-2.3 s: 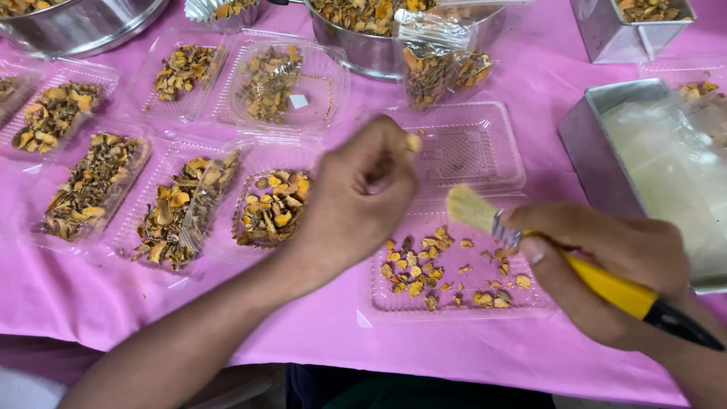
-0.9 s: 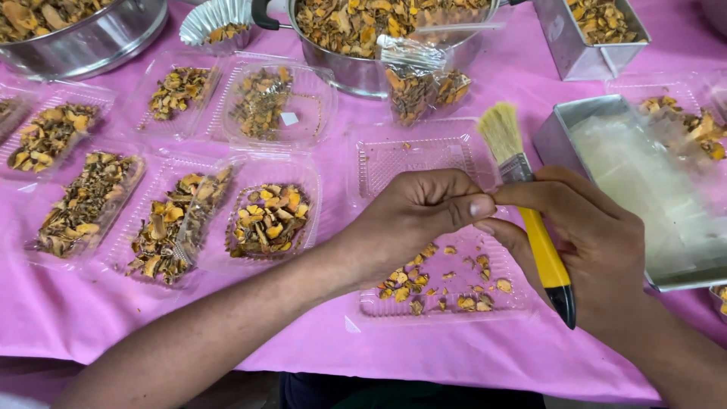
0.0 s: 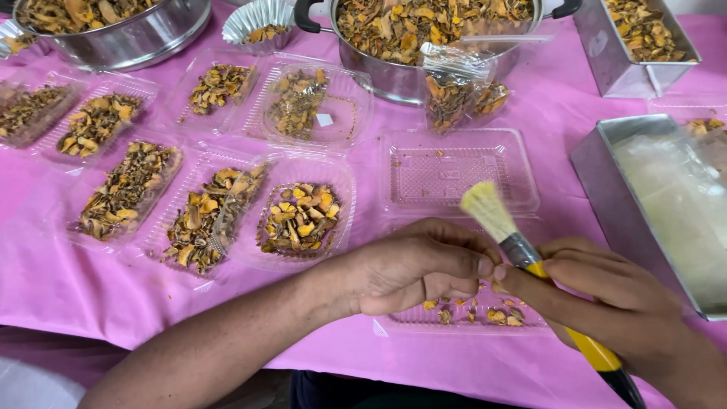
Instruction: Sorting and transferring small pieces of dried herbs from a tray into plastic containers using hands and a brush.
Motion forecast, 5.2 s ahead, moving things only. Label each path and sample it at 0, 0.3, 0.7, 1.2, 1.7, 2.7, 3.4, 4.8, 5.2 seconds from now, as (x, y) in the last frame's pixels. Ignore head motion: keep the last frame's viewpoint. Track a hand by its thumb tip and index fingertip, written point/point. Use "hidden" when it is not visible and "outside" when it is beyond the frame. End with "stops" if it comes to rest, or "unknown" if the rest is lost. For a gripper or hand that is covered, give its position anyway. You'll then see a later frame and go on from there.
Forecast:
yellow-handled paintbrush: (548, 290) (549, 283) (539, 275) (590, 282) (544, 253) (607, 301) (498, 256) (498, 275) (556, 262)
dried yellow herb slice: (495, 273) (491, 269) (496, 262) (458, 208) (486, 234) (475, 223) hidden hidden hidden
left hand: (489, 272)/(504, 267) (486, 276)/(500, 270) (476, 268)/(480, 266) (455, 226)/(440, 224) (468, 244)/(465, 248) (470, 232)/(460, 239) (288, 221)/(282, 243) (459, 226)/(459, 235) (486, 243)/(471, 264)
right hand: (521, 284)/(503, 268) (510, 289)/(499, 256) (487, 304)/(501, 250) (554, 266)/(529, 268) (492, 261)/(507, 233) (583, 268)/(566, 242) (525, 280)/(461, 255) (484, 295)/(456, 286) (506, 267)/(504, 253)

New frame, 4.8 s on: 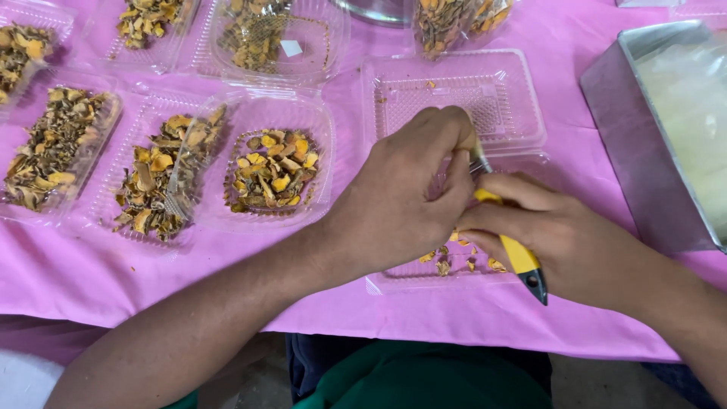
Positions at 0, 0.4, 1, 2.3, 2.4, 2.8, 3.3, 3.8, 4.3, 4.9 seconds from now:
yellow-handled paintbrush: (498, 216) (565, 197) (574, 193) (579, 266) (594, 236) (543, 224) (630, 224) (597, 218) (508, 200) (573, 187)
dried yellow herb slice: hidden (498, 187) (493, 189) (465, 163) (467, 166) (491, 195) (480, 162) hidden hidden hidden
left hand: (458, 162)/(459, 172) (488, 181)/(470, 206) (474, 195)/(473, 206) (449, 176)/(441, 184) (450, 176)/(447, 187) (479, 198)/(476, 214) (464, 188)/(449, 192) (409, 182)/(410, 176) (322, 152)/(306, 176) (466, 181)/(474, 191)
right hand: (481, 239)/(451, 231) (507, 207)/(507, 191) (508, 202)/(515, 183) (556, 243)/(527, 229) (580, 210)/(555, 189) (508, 222)/(498, 193) (598, 216)/(591, 170) (557, 193)/(526, 181) (469, 240)/(462, 221) (507, 198)/(506, 188)

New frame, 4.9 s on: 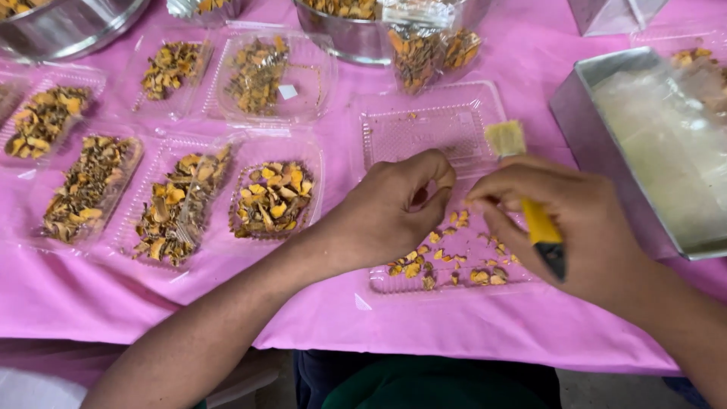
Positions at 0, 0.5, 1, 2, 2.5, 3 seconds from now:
yellow-handled paintbrush: (529, 200) (531, 197) (592, 231) (526, 210) (510, 206) (505, 216)
dried yellow herb slice: hidden (464, 203) (447, 190) (466, 205) (460, 200) (454, 212)
left hand: (440, 200)/(445, 208) (458, 209)/(445, 219) (436, 197)/(432, 207) (465, 207)/(457, 220) (457, 214)/(443, 228) (450, 211)/(433, 222)
right hand: (474, 213)/(471, 204) (475, 205)/(471, 195) (590, 254)/(597, 189) (487, 209)/(480, 199) (471, 204)/(470, 192) (464, 212)/(464, 194)

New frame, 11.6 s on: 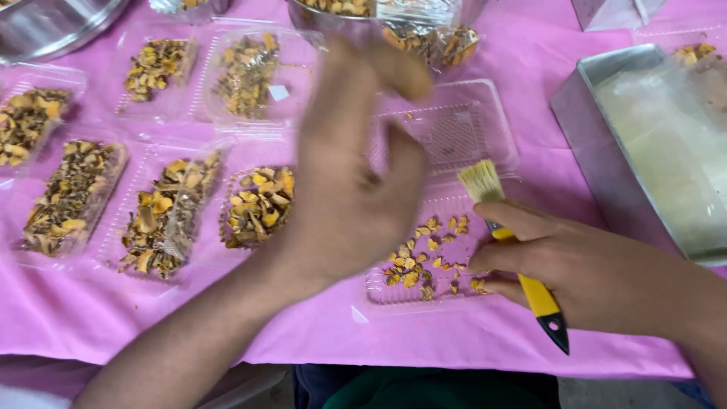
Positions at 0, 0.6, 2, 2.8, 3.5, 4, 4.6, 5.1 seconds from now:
yellow-handled paintbrush: (517, 257) (546, 214) (576, 266) (529, 234) (593, 235) (536, 224) (437, 248) (451, 236)
dried yellow herb slice: hidden (482, 219) (439, 193) (474, 221) (452, 202) hidden hidden hidden
left hand: (389, 143)/(420, 102) (452, 222)/(442, 234) (437, 197)/(424, 218) (464, 224)/(446, 244) (444, 210)/(436, 225) (337, 171)/(347, 182) (266, 156)/(273, 147) (403, 120)/(417, 116)
right hand: (483, 288)/(472, 287) (496, 231)/(492, 221) (520, 229)/(503, 223) (479, 226)/(480, 209) (538, 226)/(520, 211) (504, 228)/(475, 210) (454, 275)/(407, 275) (434, 268)/(429, 270)

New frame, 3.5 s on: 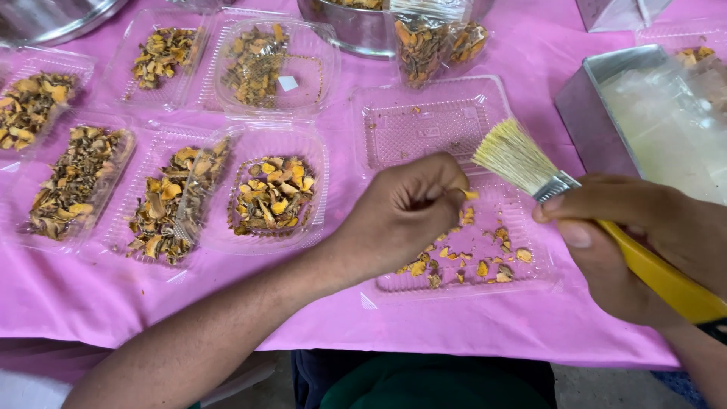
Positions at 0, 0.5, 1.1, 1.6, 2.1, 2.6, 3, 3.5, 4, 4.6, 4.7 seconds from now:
yellow-handled paintbrush: (608, 229) (552, 219) (449, 242) (466, 229) (551, 174) (600, 185) (590, 265) (572, 264) (521, 197) (526, 203) (539, 201)
dried yellow herb slice: hidden hidden hidden hidden (477, 186) (458, 171) (450, 166) (450, 170) (470, 194) stops
left hand: (461, 203)/(455, 217) (357, 162)/(367, 173) (289, 144)/(296, 135) (428, 112)/(446, 108) (470, 206)/(456, 218) (448, 185)/(438, 197) (449, 181)/(424, 194) (439, 187)/(424, 193) (459, 194)/(462, 206) (454, 218)/(453, 221) (450, 213)/(447, 213)
right hand: (553, 221)/(535, 206) (520, 221)/(492, 204) (466, 269)/(420, 267) (448, 260)/(444, 262) (487, 192)/(491, 185) (560, 179)/(523, 164) (546, 251)/(519, 214) (542, 244)/(511, 226) (484, 208)/(483, 191) (476, 212)/(479, 198) (495, 198)/(495, 190)

